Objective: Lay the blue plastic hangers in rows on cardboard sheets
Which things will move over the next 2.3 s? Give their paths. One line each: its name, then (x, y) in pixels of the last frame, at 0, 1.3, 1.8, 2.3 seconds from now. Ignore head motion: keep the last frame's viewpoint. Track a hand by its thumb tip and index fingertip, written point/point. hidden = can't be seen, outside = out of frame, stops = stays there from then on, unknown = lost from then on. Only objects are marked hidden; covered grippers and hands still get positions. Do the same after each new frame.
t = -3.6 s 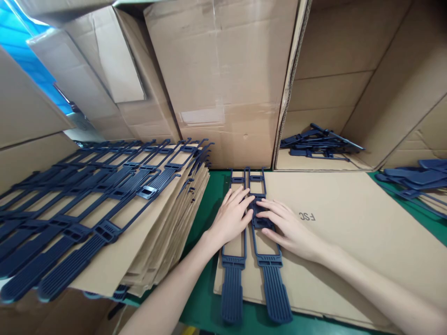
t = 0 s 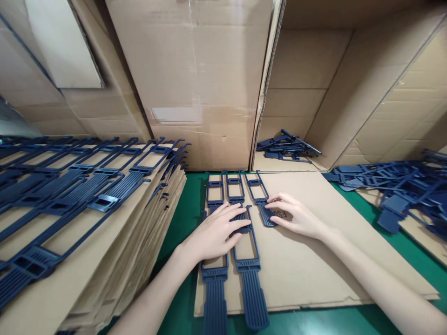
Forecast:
blue plastic hanger: (397, 202) hidden (398, 194) (377, 212)
left hand: (239, 234)/(252, 226) (242, 232)/(250, 221) (241, 230)/(251, 221) (243, 223)/(257, 218)

